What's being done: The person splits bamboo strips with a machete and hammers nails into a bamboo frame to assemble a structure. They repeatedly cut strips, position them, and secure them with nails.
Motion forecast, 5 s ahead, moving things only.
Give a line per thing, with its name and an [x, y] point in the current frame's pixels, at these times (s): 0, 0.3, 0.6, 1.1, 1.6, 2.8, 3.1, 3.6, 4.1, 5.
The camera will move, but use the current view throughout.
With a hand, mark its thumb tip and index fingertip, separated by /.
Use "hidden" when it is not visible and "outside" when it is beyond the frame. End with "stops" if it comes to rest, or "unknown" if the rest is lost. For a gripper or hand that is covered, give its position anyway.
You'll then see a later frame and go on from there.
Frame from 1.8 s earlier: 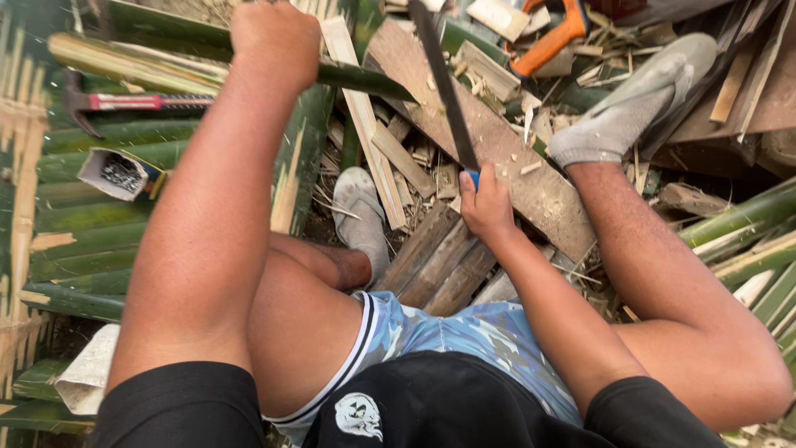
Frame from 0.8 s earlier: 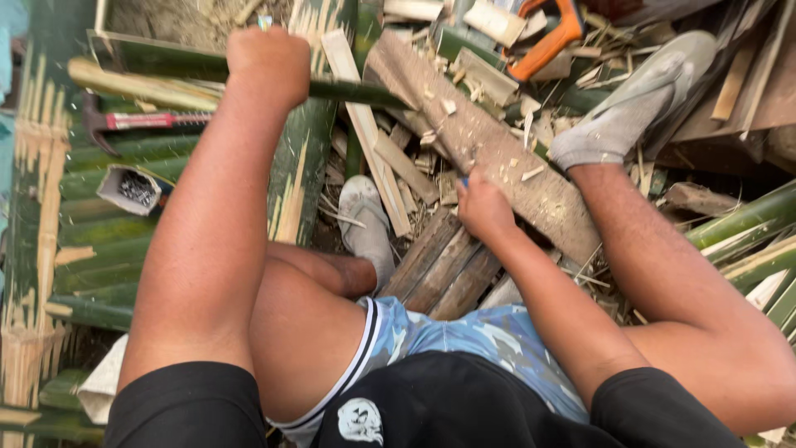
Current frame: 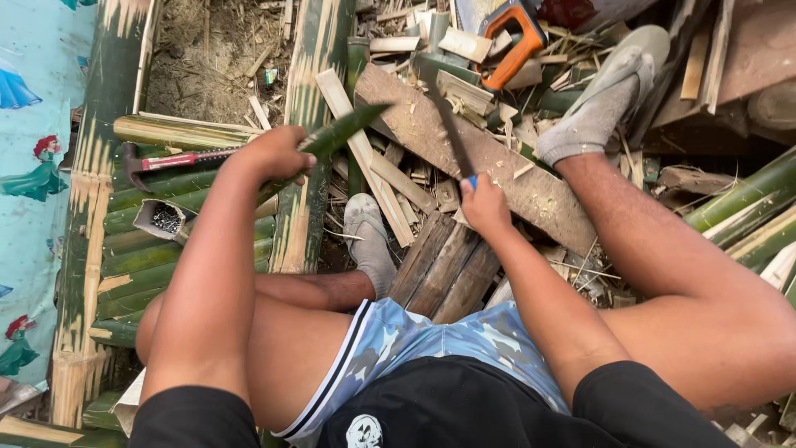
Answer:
machete with blue handle: [450, 131] [427, 115] [451, 101] [434, 114] [443, 94] [339, 152] [443, 71] [416, 76] [409, 78] [211, 195]
pointed green bamboo strip: [305, 152] [315, 147] [337, 167] [348, 182] [351, 191] [366, 188] [392, 201] [389, 197] [123, 256] [261, 269]
left hand: [313, 163]/[313, 154] [317, 154]/[319, 149] [341, 173]/[341, 169] [353, 184]/[356, 185] [351, 191]/[355, 190] [377, 195]/[371, 213] [399, 217]/[391, 222] [397, 206]/[389, 208] [121, 272]/[118, 245] [273, 246]/[249, 238]
right hand: [465, 185]/[480, 185] [450, 174]/[459, 177] [456, 153]/[463, 160] [461, 175]/[469, 149] [458, 161]/[473, 153] [412, 204]/[425, 197] [478, 137]/[493, 140] [464, 153]/[475, 151] [427, 159]/[434, 163] [250, 250]/[256, 245]

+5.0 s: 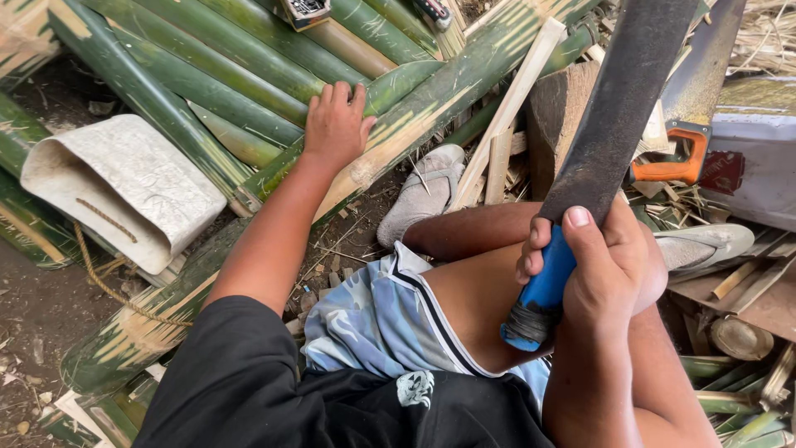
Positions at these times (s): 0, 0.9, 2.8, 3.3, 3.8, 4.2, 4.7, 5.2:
machete with blue handle: [616, 124] [356, 167] [694, 320] [650, 227] [578, 188] [620, 180] [594, 128] [620, 191]
pointed green bamboo strip: [338, 128] [279, 159] [328, 95] [554, 80] [499, 159] [512, 171] [513, 173] [507, 178]
left hand: [374, 123]/[361, 88] [262, 193]/[239, 172] [356, 67]/[342, 54] [581, 112]/[574, 103] [513, 183]/[515, 161] [513, 188]/[509, 161] [508, 186]/[499, 179] [495, 188]/[494, 180]
right hand: [578, 213]/[568, 204] [378, 250]/[380, 240] [680, 337]/[663, 331] [609, 261]/[607, 260] [555, 241]/[558, 241] [573, 231]/[584, 223] [555, 185]/[564, 183] [600, 198]/[604, 192]

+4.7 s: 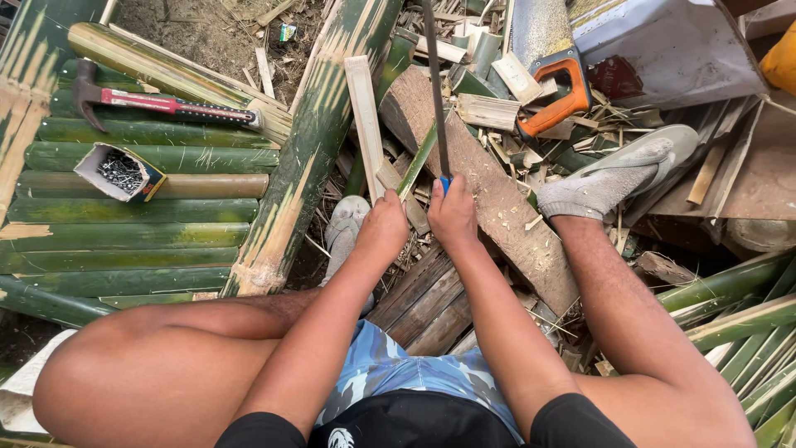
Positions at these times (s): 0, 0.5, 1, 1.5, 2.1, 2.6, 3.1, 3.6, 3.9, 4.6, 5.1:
machete with blue handle: [439, 112] [478, 165] [442, 113] [445, 114] [477, 96] [474, 93] [447, 131] [549, 111] [452, 117] [475, 132] [546, 115]
pointed green bamboo strip: [400, 193] [402, 199] [400, 204] [397, 197] [409, 192] [408, 202] [386, 210] [386, 203] [386, 205] [400, 206] [425, 228]
left hand: [401, 208]/[393, 204] [395, 215]/[393, 206] [402, 218]/[392, 207] [399, 208]/[389, 192] [398, 217]/[394, 194] [394, 213]/[388, 195] [390, 215]/[380, 205] [378, 218]/[376, 206] [377, 218]/[373, 208] [412, 218]/[392, 203] [437, 188]/[437, 214]
right hand: [439, 183]/[451, 173] [459, 184]/[469, 172] [443, 186]/[453, 177] [444, 176]/[455, 172] [457, 181]/[465, 174] [451, 192]/[458, 189] [447, 191]/[443, 200] [472, 198]/[476, 186] [452, 191]/[459, 197] [464, 194]/[467, 201] [460, 207]/[469, 194]

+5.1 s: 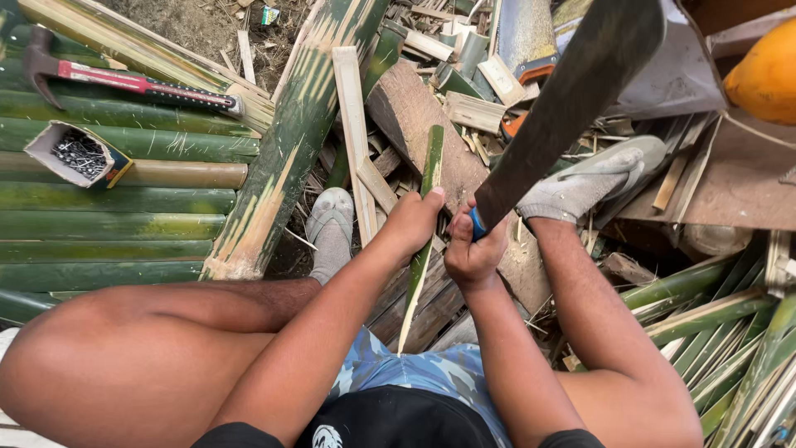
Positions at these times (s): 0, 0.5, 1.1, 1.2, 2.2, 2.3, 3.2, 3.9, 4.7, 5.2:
machete with blue handle: [553, 124] [507, 124] [597, 192] [535, 165] [610, 225] [523, 175] [597, 185] [443, 143] [549, 135] [445, 148]
pointed green bamboo strip: [424, 230] [425, 231] [430, 235] [431, 235] [423, 243] [423, 243] [402, 242] [395, 244] [390, 241] [390, 238]
left hand: [438, 191]/[435, 217] [443, 201]/[436, 219] [444, 192]/[445, 222] [445, 193]/[445, 223] [437, 205]/[433, 224] [437, 209]/[428, 224] [424, 223]/[406, 225] [416, 240]/[392, 223] [406, 241]/[386, 229] [405, 246]/[385, 230]
right hand: [463, 211]/[471, 199] [459, 212]/[459, 209] [463, 223]/[464, 216] [461, 218]/[459, 215] [478, 229]/[481, 216] [461, 218]/[471, 206] [465, 216]/[472, 206] [441, 206]/[453, 206] [460, 209]/[474, 201] [448, 210]/[460, 207]

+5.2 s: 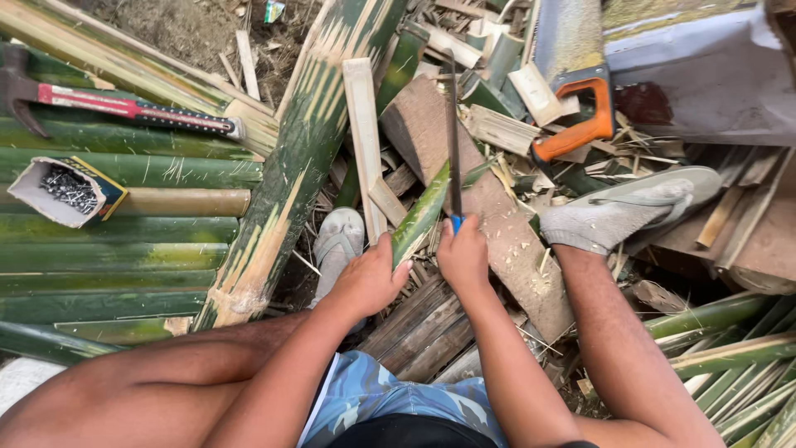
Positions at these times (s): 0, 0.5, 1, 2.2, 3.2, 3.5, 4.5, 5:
machete with blue handle: [454, 156] [463, 151] [514, 167] [535, 157] [446, 134] [409, 159] outside outside
pointed green bamboo strip: [392, 255] [395, 267] [395, 288] [448, 376] [171, 294] [174, 303] [175, 319] [124, 399]
left hand: [408, 265]/[387, 245] [408, 258]/[382, 232] [403, 255]/[386, 238] [418, 294]/[405, 264] [208, 256]/[215, 250] [231, 240]/[208, 229] [217, 250]/[199, 237] [116, 375]/[108, 373]
right hand: [455, 224]/[469, 220] [457, 216]/[468, 217] [501, 255]/[509, 246] [526, 214]/[537, 212] [455, 217]/[461, 200] [399, 210]/[402, 194] [80, 360]/[64, 345] [138, 385]/[133, 375]

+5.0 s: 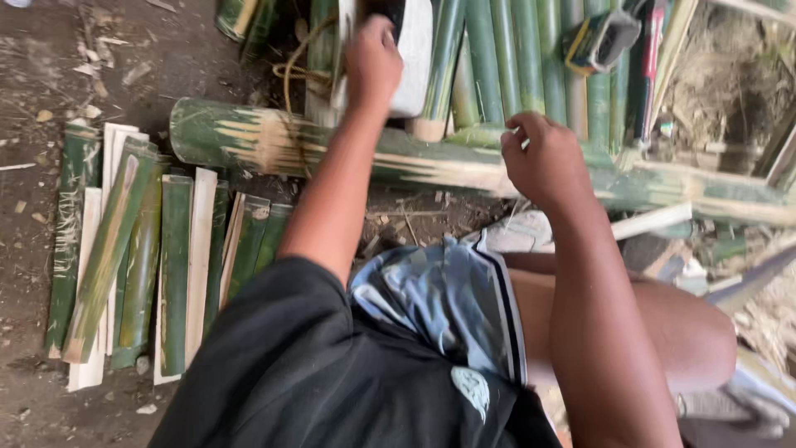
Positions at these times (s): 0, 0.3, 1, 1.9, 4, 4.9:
pointed green bamboo strip: [522, 141] [522, 141] [522, 141] [522, 141] [596, 164] [566, 157]
red-handled claw hammer: [649, 56] [649, 56] [649, 56] [649, 56] [733, 152] [644, 218]
small metal nails: hidden hidden hidden [347, 30] [599, 175] [600, 170]
left hand: [388, 37]/[387, 25] [369, 23]/[371, 33] [317, 37]/[321, 35] [343, 38]/[347, 33] [607, 176]/[613, 171] [601, 175]/[604, 170]
right hand: [511, 129]/[515, 119] [494, 146]/[498, 138] [629, 115]/[633, 107] [428, 172]/[430, 164] [695, 152]/[693, 156] [602, 244]/[608, 250]

